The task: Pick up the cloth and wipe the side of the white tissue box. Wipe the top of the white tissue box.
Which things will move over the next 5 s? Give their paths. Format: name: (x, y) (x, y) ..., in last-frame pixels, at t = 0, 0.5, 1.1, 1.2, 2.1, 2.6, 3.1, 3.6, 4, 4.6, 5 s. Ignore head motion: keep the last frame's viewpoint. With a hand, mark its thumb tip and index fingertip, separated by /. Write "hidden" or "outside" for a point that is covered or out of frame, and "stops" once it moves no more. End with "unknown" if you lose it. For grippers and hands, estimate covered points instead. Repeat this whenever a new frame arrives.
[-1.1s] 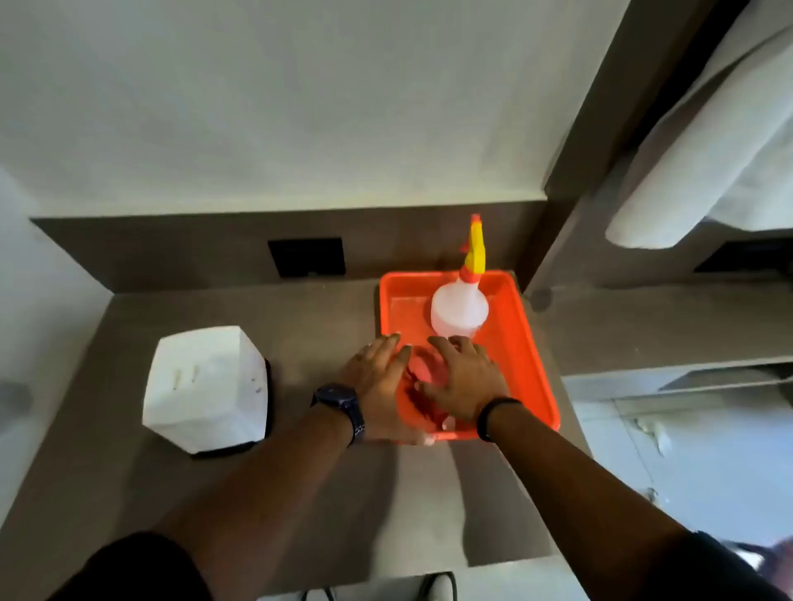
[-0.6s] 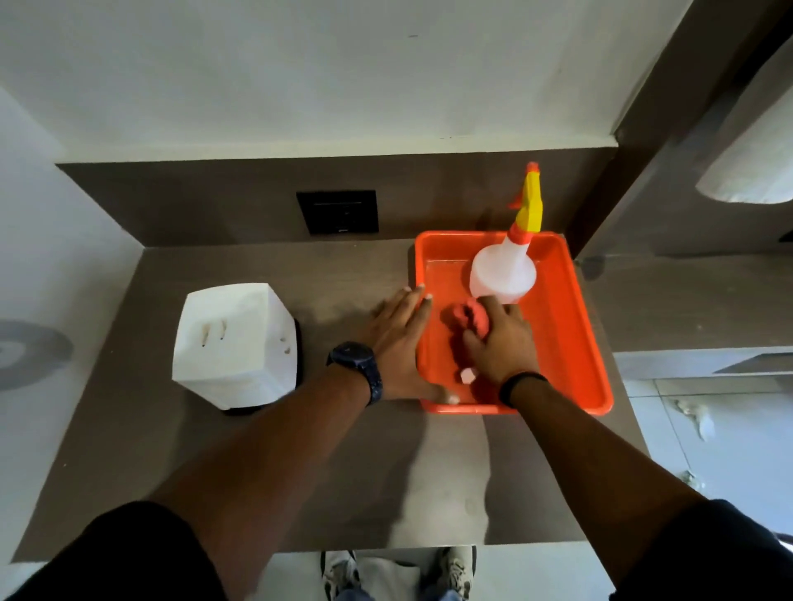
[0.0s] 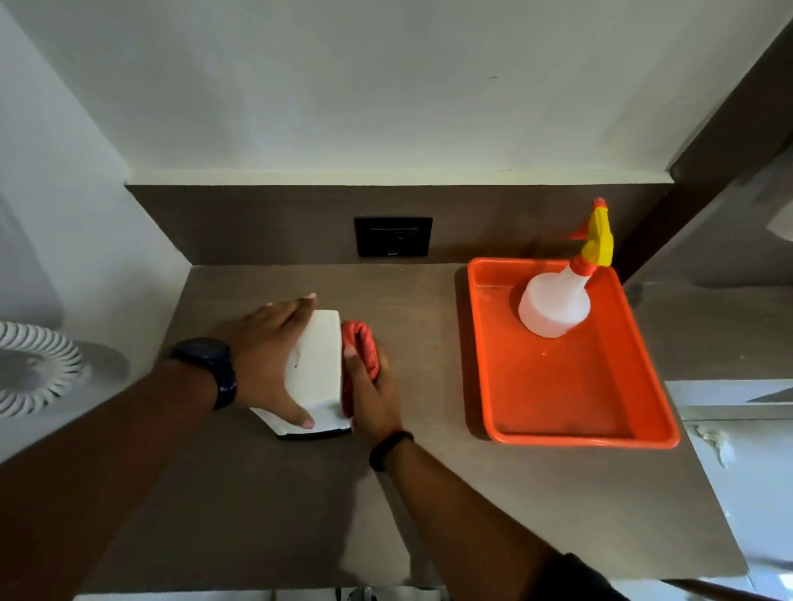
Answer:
red cloth: (359, 351) (359, 352) (352, 366) (349, 340) (352, 331) (352, 319) (351, 333) (309, 335) (319, 325) (309, 333) (427, 323)
white tissue box: (310, 374) (308, 375) (308, 376) (309, 376) (309, 378) (310, 376) (305, 376) (287, 392) (298, 381) (305, 377) (335, 357)
left hand: (312, 427)/(312, 293) (315, 420)/(318, 292) (319, 420)/(320, 297) (319, 419)/(319, 298) (318, 418)/(316, 297) (317, 417)/(317, 297) (316, 421)/(298, 291) (301, 410)/(265, 288) (307, 403)/(263, 285) (312, 406)/(268, 289) (366, 389)/(310, 275)
right hand: (344, 347)/(345, 336) (356, 341)/(345, 342) (348, 348)/(339, 345) (348, 322)/(336, 320) (351, 315)/(347, 313) (346, 302)/(345, 301) (354, 307)/(331, 310) (253, 367)/(269, 341) (265, 341)/(283, 323) (285, 360)/(286, 332) (431, 300)/(432, 286)

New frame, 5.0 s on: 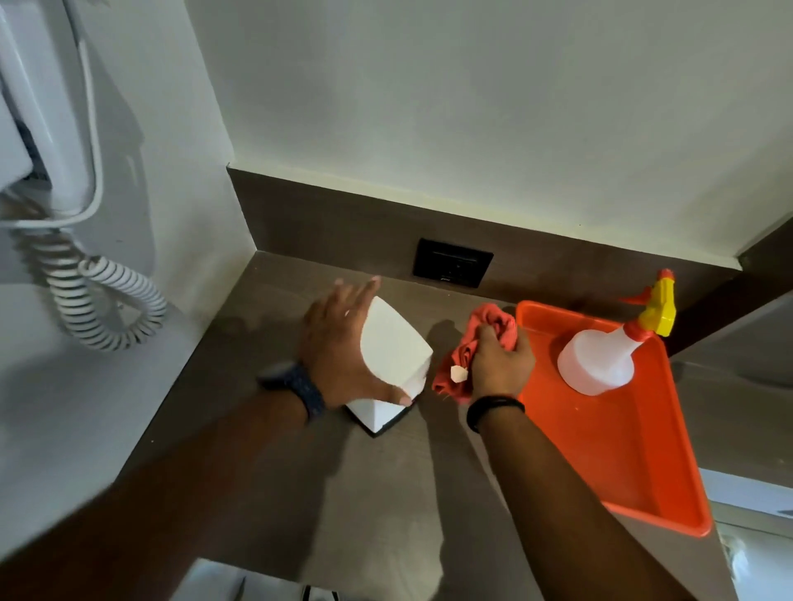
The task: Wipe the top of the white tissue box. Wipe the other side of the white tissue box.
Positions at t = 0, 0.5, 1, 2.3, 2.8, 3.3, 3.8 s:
red cloth: (473, 351) (498, 370) (430, 340) (407, 373) (408, 362) (404, 364) (409, 370)
white tissue box: (385, 362) (367, 359) (373, 362) (365, 363) stops
left hand: (407, 400)/(377, 281) (406, 351)/(359, 310) (378, 406)/(398, 305) (387, 406)/(403, 297) stops
right hand: (481, 329)/(485, 316) (504, 351)/(507, 338) (429, 331)/(426, 320) (410, 350)/(398, 341) (408, 341)/(396, 335) (406, 343)/(393, 332) (405, 351)/(399, 344)

